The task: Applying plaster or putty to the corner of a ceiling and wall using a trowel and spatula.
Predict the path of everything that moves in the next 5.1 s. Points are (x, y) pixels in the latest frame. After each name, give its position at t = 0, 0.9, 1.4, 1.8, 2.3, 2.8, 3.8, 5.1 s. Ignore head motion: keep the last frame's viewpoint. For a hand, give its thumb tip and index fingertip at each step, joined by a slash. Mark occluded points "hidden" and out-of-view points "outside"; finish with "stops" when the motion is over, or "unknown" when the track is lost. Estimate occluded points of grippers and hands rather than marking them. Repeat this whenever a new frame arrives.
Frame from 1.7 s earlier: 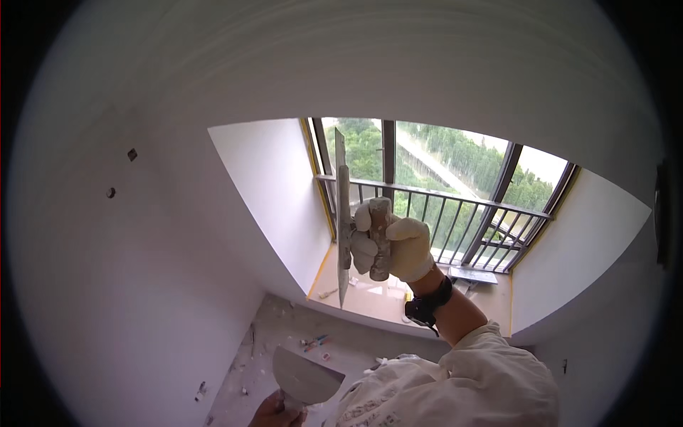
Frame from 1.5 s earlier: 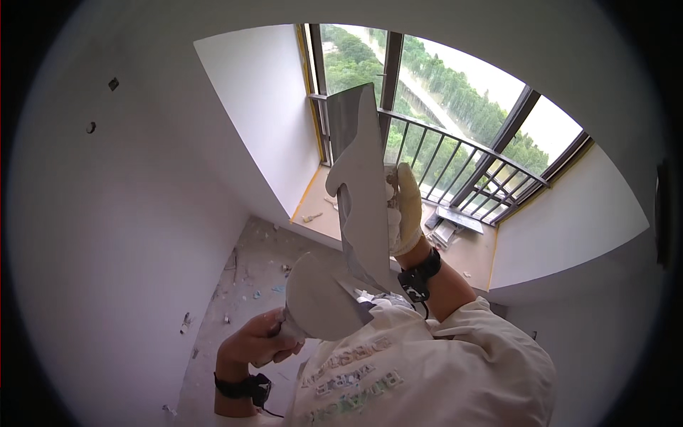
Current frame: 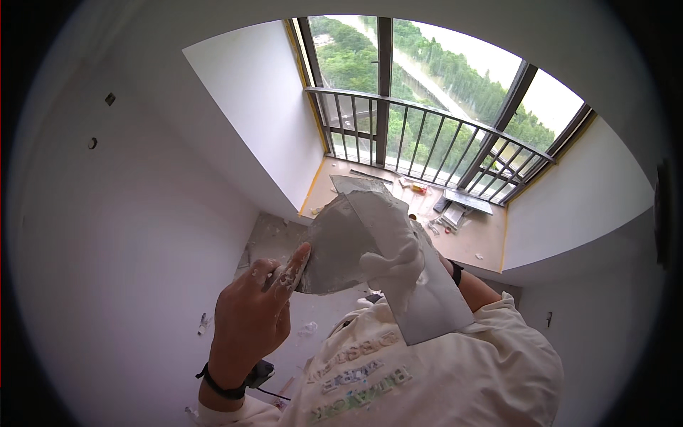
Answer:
rectangular plastering trowel: (406, 262) (428, 215) (376, 246) (409, 242) (387, 237) (402, 206) hidden hidden
wide putty knife: (337, 250) (311, 322) (347, 277) (336, 276) (338, 279) (313, 287) hidden hidden
left hand: (280, 291)/(304, 248) (274, 334)/(296, 328) (318, 307)/(331, 301) (316, 305)/(327, 294) (329, 307)/(331, 302) (303, 319)/(305, 311) (278, 303)/(277, 296) (297, 278)/(299, 270)
right hand: (388, 271)/(373, 251) (397, 255)/(375, 233) (422, 245)/(414, 250) (437, 233)/(441, 257) (393, 251)/(394, 257) (440, 198)/(421, 218) unknown

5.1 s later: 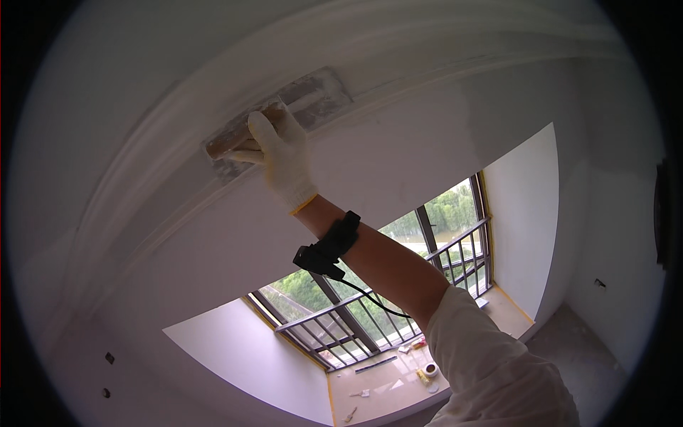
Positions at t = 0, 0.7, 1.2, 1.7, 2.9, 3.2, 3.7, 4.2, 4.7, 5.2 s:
rectangular plastering trowel: (277, 122) (303, 152) (370, 85) (420, 216) (459, 377) (482, 365) (488, 332) (504, 312) (492, 359) (467, 363)
wide putty knife: hidden hidden hidden (366, 419) (432, 368) (417, 400) (411, 357) (418, 396) (440, 384) (435, 382)
left hand: outside outside outside outside (410, 395)/(416, 368) (388, 418)/(398, 399) (406, 385)/(418, 379) (399, 412)/(414, 409) (419, 401)/(430, 399) (425, 400)/(428, 399)
right hand: (258, 116)/(254, 117) (278, 140)/(274, 144) (380, 60)/(366, 65) (454, 225)/(430, 219) (440, 388)/(440, 376) (469, 384)/(466, 372) (492, 369)/(492, 359) (527, 324)/(515, 329) (508, 356)/(513, 362) (484, 366)/(483, 379)

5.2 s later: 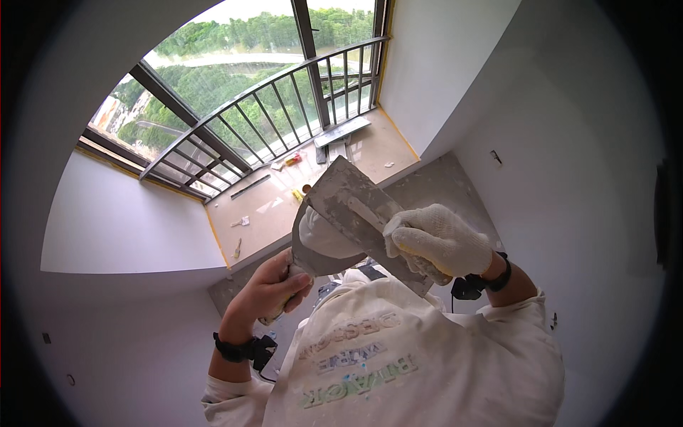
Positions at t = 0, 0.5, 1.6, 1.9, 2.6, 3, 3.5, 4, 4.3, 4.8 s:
rectangular plastering trowel: (368, 222) (360, 194) hidden hidden hidden hidden (479, 17) (377, 160) (275, 97) hidden
wide putty knife: (318, 243) (328, 243) (230, 230) hidden hidden hidden (289, 217) (281, 207) (227, 260) (222, 290)
left hand: (307, 276)/(312, 269) (323, 277)/(317, 273) (232, 289)/(233, 283) (231, 284)/(232, 277) (228, 252)/(231, 243) (226, 242)/(229, 233) (264, 251)/(275, 235) (257, 257)/(272, 234) (233, 299)/(238, 282) (262, 364)/(258, 359)
right hand: (399, 235)/(396, 253) (379, 220)/(373, 223) unknown

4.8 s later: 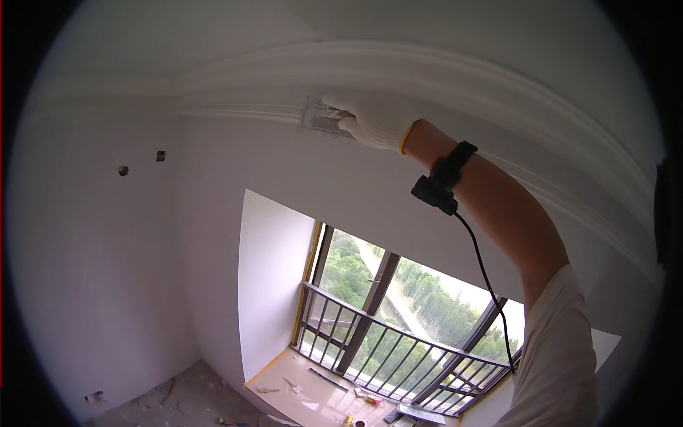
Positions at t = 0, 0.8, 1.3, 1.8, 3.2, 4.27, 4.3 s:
rectangular plastering trowel: (339, 117) (376, 109) (491, 139) (580, 182) (655, 243) (459, 381) (458, 383)
wide putty knife: (362, 408) (301, 411) (334, 409) (372, 410) hidden (433, 356) (429, 356)
left hand: outside outside outside outside/(346, 425) (363, 391)/(372, 391) (410, 352)/(418, 358) (404, 351)/(413, 357)
right hand: (346, 119)/(334, 104) (386, 101)/(393, 99) (503, 133)/(493, 117) (596, 186)/(586, 165) unknown

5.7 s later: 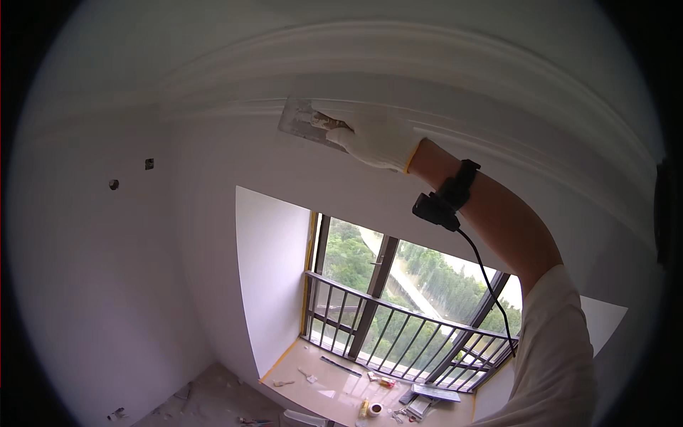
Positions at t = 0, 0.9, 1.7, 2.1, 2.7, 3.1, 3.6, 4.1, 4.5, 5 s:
rectangular plastering trowel: (326, 126) (407, 96) (604, 178) (640, 214) hidden (512, 403) (505, 393) (462, 408) (443, 414) (569, 332)
wide putty knife: (304, 420) (324, 418) (377, 406) (395, 404) (422, 399) (441, 395) (480, 363) (492, 385) (429, 384) hidden
left hand: outside outside outside (396, 418)/(398, 412) (423, 398)/(422, 396) (429, 407)/(428, 406) (474, 391)/(473, 382) (469, 397)/(487, 380) (404, 399)/(417, 386) (330, 426)/(329, 423)
right hand: (339, 138)/(341, 133) (400, 84)/(408, 79) (620, 194)/(615, 170) (652, 232)/(651, 215) unknown

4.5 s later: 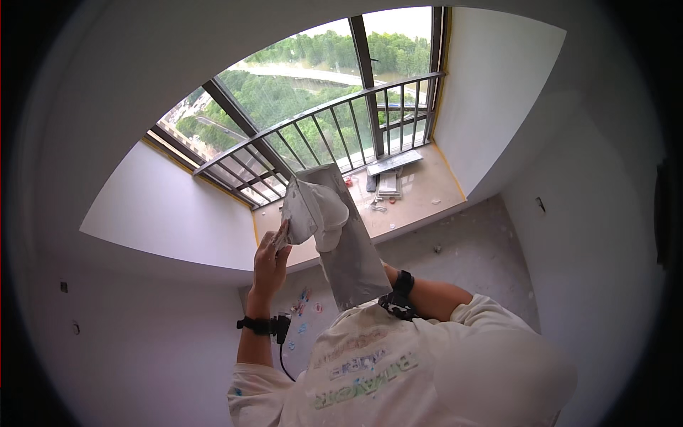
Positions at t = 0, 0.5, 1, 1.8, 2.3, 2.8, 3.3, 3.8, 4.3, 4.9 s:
rectangular plastering trowel: (344, 237) (457, 48) outside (165, 65) (95, 155) (100, 200) (211, 229) (341, 236) (363, 219) (174, 224)
wide putty knife: (300, 213) hidden hidden (289, 330) (296, 368) (281, 353) (258, 329) (252, 284) (304, 288) (269, 349)
left hand: (286, 249)/(284, 228) (285, 299)/(285, 295) (290, 309)/(289, 306) (300, 340)/(298, 338) (304, 367)/(305, 365) (318, 373)/(318, 371) (258, 353)/(267, 342) (253, 303)/(259, 291) (288, 306)/(299, 297) (279, 365)/(284, 359)
right hand: (344, 247)/(336, 233) (474, 56)/(460, 46) outside (161, 83)/(182, 65) (94, 177)/(100, 161) (103, 217)/(100, 203) (212, 242)/(208, 234) (353, 231)/(349, 228) (378, 211)/(372, 217) (187, 244)/(192, 239)

